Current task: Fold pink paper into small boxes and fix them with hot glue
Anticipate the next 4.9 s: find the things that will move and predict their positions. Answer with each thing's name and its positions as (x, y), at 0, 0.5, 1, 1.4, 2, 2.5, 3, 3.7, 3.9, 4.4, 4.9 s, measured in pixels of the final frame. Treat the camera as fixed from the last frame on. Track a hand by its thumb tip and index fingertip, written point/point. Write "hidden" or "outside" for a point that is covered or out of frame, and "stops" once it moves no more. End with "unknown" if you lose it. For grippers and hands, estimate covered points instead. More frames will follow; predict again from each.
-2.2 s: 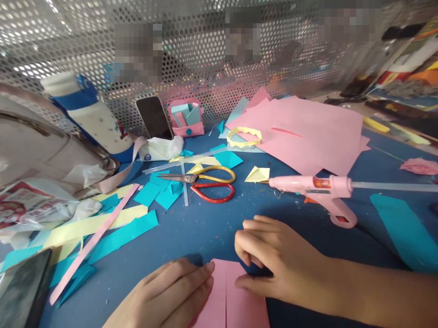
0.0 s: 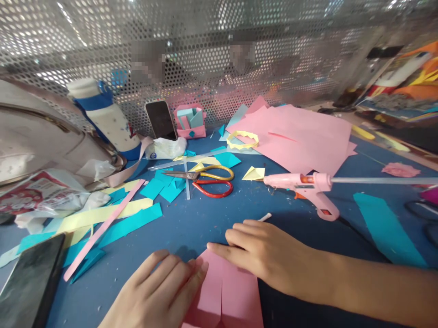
folded pink paper: (226, 301) (227, 283) (231, 275) (234, 286) (241, 302) (242, 310) outside outside outside outside outside
left hand: (204, 324)/(206, 265) (194, 281)/(208, 268) (194, 274)/(210, 258) (196, 278)/(214, 261) (186, 301)/(208, 283) (191, 266)/(195, 264) (201, 273)/(197, 269) (209, 288)/(201, 276) (209, 290)/(203, 279) (202, 284)/(191, 293) (197, 287)/(185, 296)
right hand: (234, 254)/(210, 246) (241, 245)/(250, 251) (243, 239)/(253, 252) (241, 254)/(242, 257) (265, 277)/(275, 274) (220, 254)/(222, 243) (210, 276)/(210, 269) (213, 307)/(215, 279) (214, 305)/(220, 282) (201, 284)/(212, 276) (199, 291)/(207, 269)

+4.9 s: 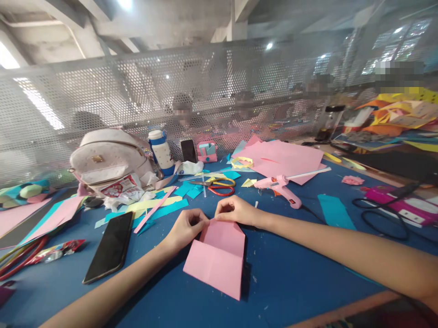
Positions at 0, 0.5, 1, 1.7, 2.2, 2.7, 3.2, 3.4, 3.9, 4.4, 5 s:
folded pink paper: (217, 254) (218, 256) (221, 256) (216, 256) (215, 258) (213, 255) (210, 241) (209, 222) (213, 239) (214, 240) (214, 243)
left hand: (213, 221)/(206, 228) (211, 218)/(206, 226) (214, 225)/(211, 229) (208, 214)/(206, 220) (218, 224)/(209, 229) (213, 218)/(208, 226) (204, 209)/(199, 218) (194, 202)/(193, 211) (208, 209)/(203, 224) stops
right hand: (214, 221)/(217, 220) (214, 217)/(218, 216) (213, 223)/(217, 220) (214, 219)/(220, 217) (212, 220)/(218, 219) (212, 218)/(217, 218) (217, 202)/(221, 206) (220, 195)/(219, 204) (213, 213)/(221, 220) (212, 215)/(219, 222) (213, 213)/(226, 221)

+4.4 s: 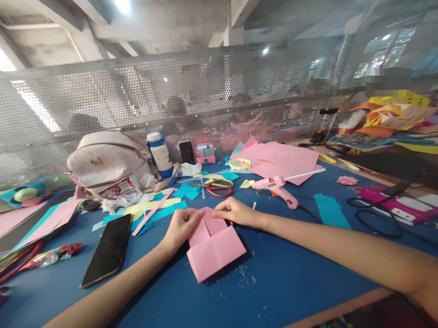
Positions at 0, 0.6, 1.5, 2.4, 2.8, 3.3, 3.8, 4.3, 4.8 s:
folded pink paper: (212, 241) (213, 244) (205, 260) (206, 255) (210, 252) (210, 247) (207, 240) (207, 243) (207, 244)
left hand: (208, 210)/(201, 226) (207, 211)/(201, 228) (213, 224)/(196, 235) (210, 219)/(203, 234) (211, 219)/(207, 227) (210, 219)/(204, 226) (204, 212)/(203, 207) (203, 214)/(205, 211) (203, 214)/(207, 210)
right hand: (211, 216)/(218, 223) (212, 213)/(224, 222) (210, 222)/(227, 229) (210, 225)/(231, 229) (210, 223)/(226, 226) (216, 206)/(218, 211) (214, 213)/(213, 207) stops

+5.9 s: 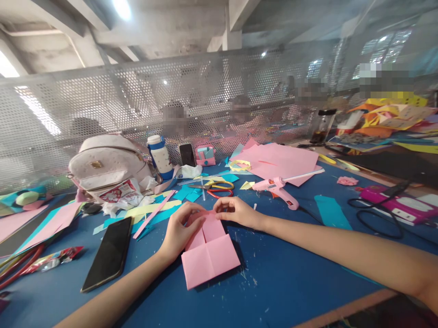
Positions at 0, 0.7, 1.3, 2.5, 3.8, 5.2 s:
left hand: (203, 217)/(205, 214) (204, 217)/(199, 214) (204, 218)/(199, 214) (206, 221)/(207, 222) (205, 224)/(209, 218) (206, 222)/(214, 215)
right hand: (214, 218)/(215, 214) (214, 218)/(214, 213) (215, 218)/(214, 213) (215, 220)/(211, 218) (216, 225)/(213, 221) (214, 220)/(212, 223)

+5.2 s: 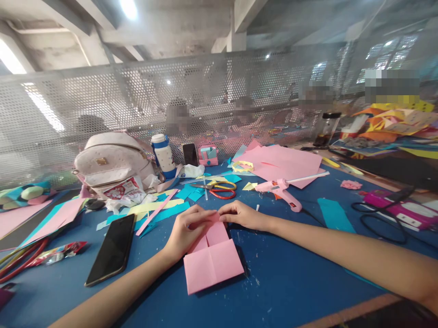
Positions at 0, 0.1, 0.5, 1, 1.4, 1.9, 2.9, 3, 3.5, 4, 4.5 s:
left hand: (209, 221)/(217, 215) (210, 221)/(218, 215) (208, 221)/(210, 219) (209, 221)/(210, 220) (209, 222)/(211, 221) (209, 221)/(211, 221) (212, 223)/(220, 221) (212, 224)/(221, 221) (213, 224)/(220, 222) (211, 223)/(217, 221) (211, 222)/(213, 221)
right hand: (218, 219)/(215, 222) (218, 220)/(215, 223) (219, 220)/(214, 222) (219, 221)/(213, 222) (219, 221)/(214, 222) (218, 221)/(214, 222) (219, 226)/(216, 226) (219, 227)/(217, 227) (219, 228)/(217, 227) (219, 230)/(217, 229) (215, 226)/(214, 225)

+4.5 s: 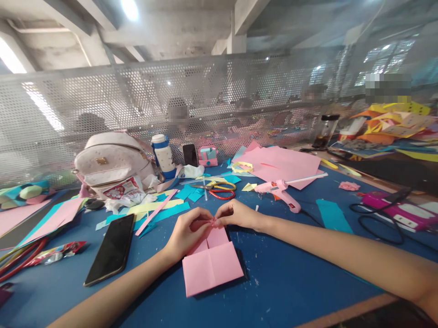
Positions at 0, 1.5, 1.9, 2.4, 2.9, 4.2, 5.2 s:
folded pink paper: (210, 252) (226, 245) (227, 246) (228, 248) (226, 248) (224, 250) (229, 241)
left hand: (211, 223)/(213, 221) (212, 217)/(209, 221) (212, 218)/(210, 221) (212, 219)/(211, 222) (213, 218)/(213, 218) (207, 223)/(217, 218) (214, 218)/(213, 207)
right hand: (215, 226)/(214, 225) (219, 212)/(217, 212) (219, 215)/(215, 215) (219, 214)/(221, 216) (220, 215)/(220, 217) (220, 219)/(215, 217) (222, 203)/(223, 204)

